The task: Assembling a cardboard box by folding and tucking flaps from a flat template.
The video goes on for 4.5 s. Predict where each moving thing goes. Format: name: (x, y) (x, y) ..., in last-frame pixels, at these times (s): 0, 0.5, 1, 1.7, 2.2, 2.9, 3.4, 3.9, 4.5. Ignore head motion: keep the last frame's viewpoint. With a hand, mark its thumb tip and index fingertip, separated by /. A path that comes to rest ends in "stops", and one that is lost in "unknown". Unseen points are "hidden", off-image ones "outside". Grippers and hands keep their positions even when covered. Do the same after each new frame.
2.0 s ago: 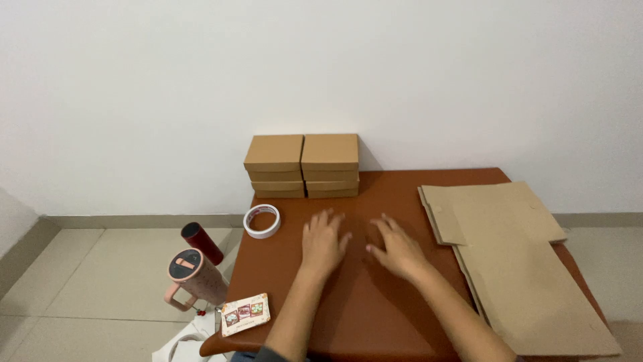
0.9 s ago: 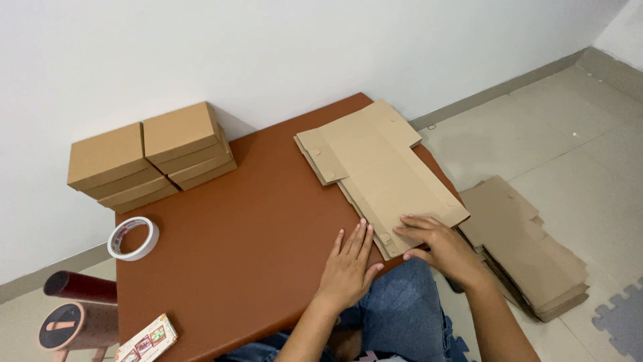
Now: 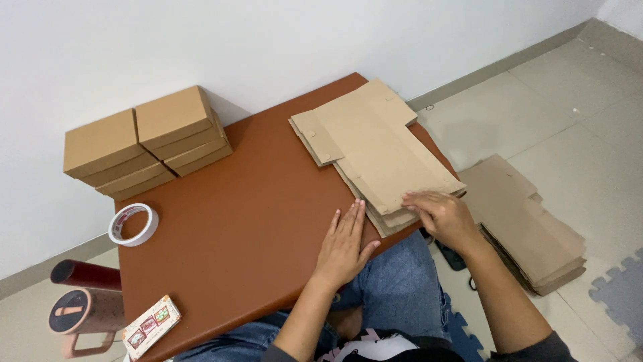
flat cardboard box template: (376, 146) (369, 145) (370, 144) (365, 127) (374, 126) (379, 133) (381, 120) (383, 125) (388, 102)
left hand: (379, 242)/(363, 203) (379, 250)/(368, 205) (393, 243)/(386, 228) (386, 208)/(374, 182) (395, 185)/(358, 155) (392, 175)/(346, 154) (366, 154)/(346, 143) (352, 149)/(329, 131) (349, 119)/(345, 113)
right hand: (414, 205)/(408, 203) (412, 192)/(406, 194) (410, 197)/(407, 200) (406, 150)/(399, 150) (418, 158)/(410, 160) (427, 161)/(413, 154) (424, 139)/(411, 133) (439, 172)/(420, 152) (435, 141)/(414, 120)

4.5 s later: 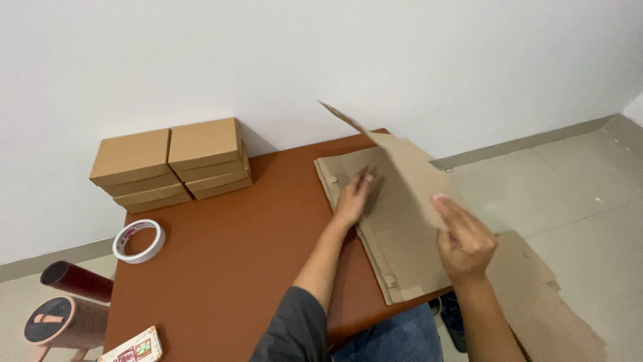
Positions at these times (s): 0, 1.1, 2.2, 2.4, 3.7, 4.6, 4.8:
flat cardboard box template: (412, 171) (268, 279) (260, 264) (258, 268) (264, 273) (269, 272) (277, 273)
left hand: (370, 178)/(366, 169) (227, 310)/(190, 284) (241, 360)/(240, 344) outside/(239, 350) (232, 316)/(203, 292) (256, 326)/(223, 297) (241, 315)/(216, 293)
right hand: (457, 221)/(437, 198) (321, 351)/(301, 340) (310, 337)/(297, 328) outside/(287, 334) (295, 270)/(302, 250) (275, 245)/(269, 205) (302, 235)/(301, 213)

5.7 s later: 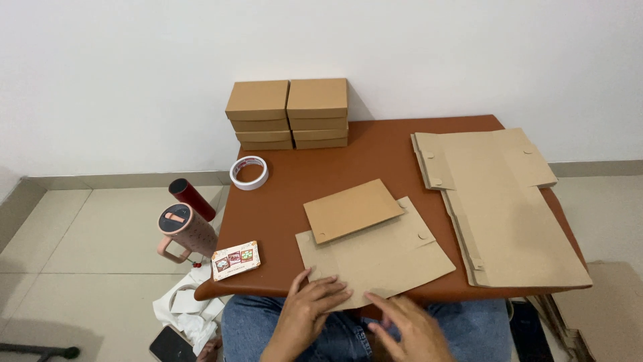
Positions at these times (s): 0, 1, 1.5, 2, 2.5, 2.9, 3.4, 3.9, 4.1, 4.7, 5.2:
flat cardboard box template: (370, 243) (363, 234) (362, 214) (364, 216) (365, 240) (362, 232) (360, 231) (356, 229) (354, 220) (369, 229) (375, 235)
left hand: (332, 310)/(350, 293) (337, 210)/(349, 188) (357, 293)/(357, 253) (335, 294)/(336, 244) (319, 294)/(336, 266) (310, 247)/(300, 244) (317, 243)/(293, 225) (314, 244)/(298, 234) (317, 250)/(308, 249) (398, 321)/(383, 291) (296, 212)/(293, 227)
right hand: (374, 325)/(367, 296) (418, 289)/(401, 289) (391, 252)/(386, 228) (334, 296)/(335, 255) (410, 307)/(400, 262) (414, 239)/(436, 203) (355, 247)/(358, 216) (371, 240)/(357, 212) (371, 218)/(365, 213) (408, 273)/(393, 265) (417, 291)/(402, 271)

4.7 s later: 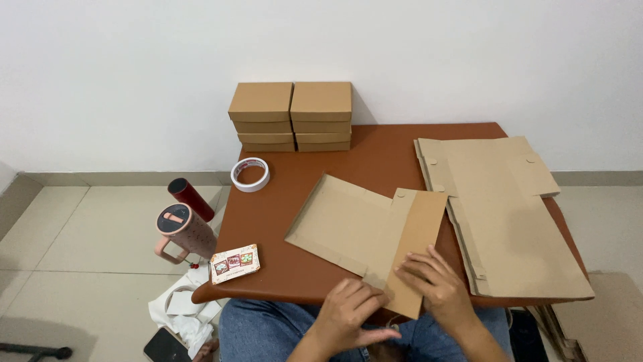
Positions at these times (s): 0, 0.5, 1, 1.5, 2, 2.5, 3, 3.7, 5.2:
flat cardboard box template: (374, 236) (379, 241) (374, 252) (368, 249) (370, 251) (363, 253) (331, 226) (334, 221) (336, 217)
left hand: (402, 332)/(388, 301) (299, 216)/(296, 231) (353, 255)/(352, 244) (358, 264)/(361, 234) (352, 261)/(349, 236) (333, 223)/(335, 217) (259, 209)/(254, 202) (403, 295)/(395, 251) (337, 239)/(332, 231)
right hand: (412, 282)/(397, 273) (421, 299)/(406, 279) (384, 311)/(365, 297) (375, 239)/(374, 221) (348, 227)/(348, 210) (370, 243)/(366, 214) (390, 279)/(380, 283) (411, 240)/(417, 218) (388, 268)/(385, 246)

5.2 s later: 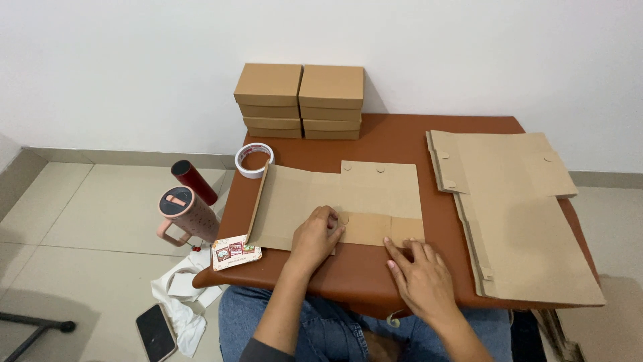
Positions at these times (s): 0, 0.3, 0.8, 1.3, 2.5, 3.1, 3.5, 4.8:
left hand: (340, 230)/(334, 222) (339, 231)/(336, 209) (341, 221)/(337, 221) (335, 231)/(330, 211) (375, 282)/(378, 249) (377, 280)/(379, 249) (387, 279)/(362, 220) (365, 252)/(356, 213)
right hand: (390, 262)/(388, 240) (354, 260)/(352, 236) (428, 240)/(440, 210) (371, 286)/(378, 271) (390, 272)/(392, 241) (404, 229)/(418, 215) (381, 251)/(380, 249) unknown

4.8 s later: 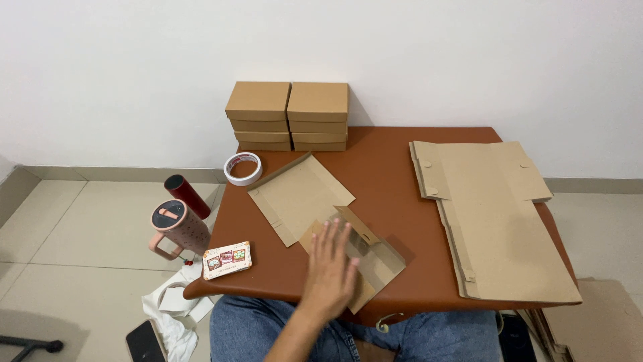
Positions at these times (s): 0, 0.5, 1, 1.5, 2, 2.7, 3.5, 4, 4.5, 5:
flat cardboard box template: (328, 227) (329, 225) (342, 214) (341, 210) (340, 211) (338, 210) (357, 231) (350, 228) stops
left hand: (354, 260)/(344, 222) (278, 241)/(289, 224) (311, 250)/(312, 219) (304, 232)/(305, 229) (305, 226)/(301, 219) (305, 233)/(301, 227) (378, 279)/(350, 239) (375, 276)/(370, 244) (376, 280)/(372, 249) (376, 280)/(373, 249)

